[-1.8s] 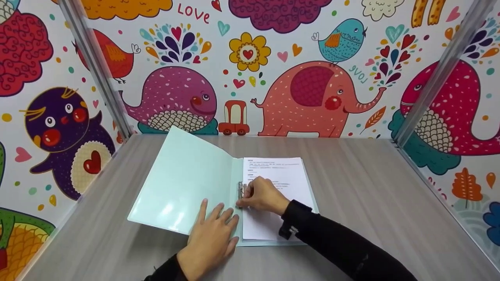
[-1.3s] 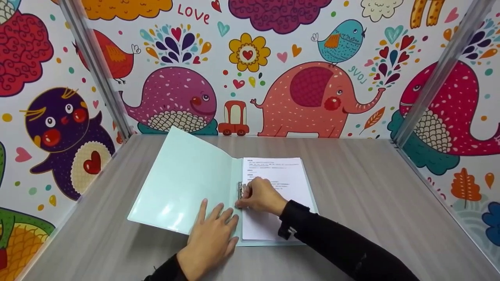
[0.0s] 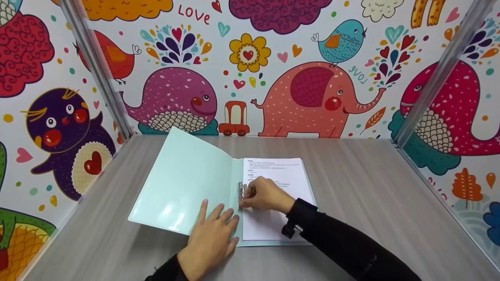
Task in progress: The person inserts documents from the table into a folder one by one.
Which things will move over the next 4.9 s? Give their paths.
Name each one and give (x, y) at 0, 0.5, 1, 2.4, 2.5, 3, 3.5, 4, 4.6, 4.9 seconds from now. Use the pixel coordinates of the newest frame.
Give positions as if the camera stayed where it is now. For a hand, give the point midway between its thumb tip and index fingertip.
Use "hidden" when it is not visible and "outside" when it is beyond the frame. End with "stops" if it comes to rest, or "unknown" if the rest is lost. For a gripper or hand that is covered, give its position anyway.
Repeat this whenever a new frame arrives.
left hand: (237, 233) (237, 232) (237, 232) (237, 232) (237, 232) (236, 230) (214, 204) (174, 188) (151, 192) (153, 192)
right hand: (242, 208) (251, 201) (274, 189) (310, 198) stops

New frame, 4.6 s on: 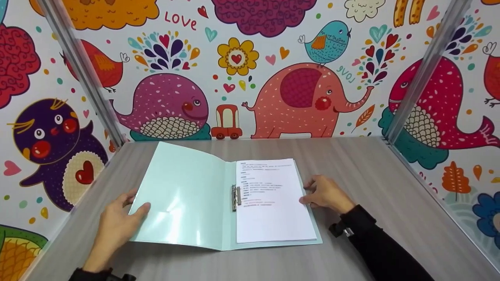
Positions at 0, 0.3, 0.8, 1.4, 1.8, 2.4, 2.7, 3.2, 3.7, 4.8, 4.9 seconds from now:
mint green folder: (224, 200) (225, 199) (224, 198) (226, 195) (230, 193) (241, 191) (249, 191) (261, 192) (266, 191) (271, 196) (271, 196)
left hand: (143, 200) (145, 200) (145, 203) (164, 198) (180, 201) (206, 205) (217, 204) (232, 203) (247, 210) (252, 230) (252, 231)

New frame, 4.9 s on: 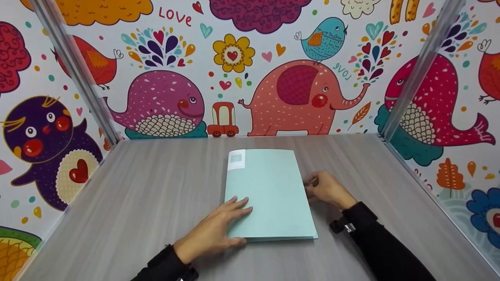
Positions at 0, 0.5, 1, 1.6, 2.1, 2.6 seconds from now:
mint green folder: (267, 194) (267, 195) (261, 196) (252, 193) (250, 187) (250, 186)
right hand: (305, 191) (299, 192) (290, 201) (280, 200) (278, 195) (279, 193)

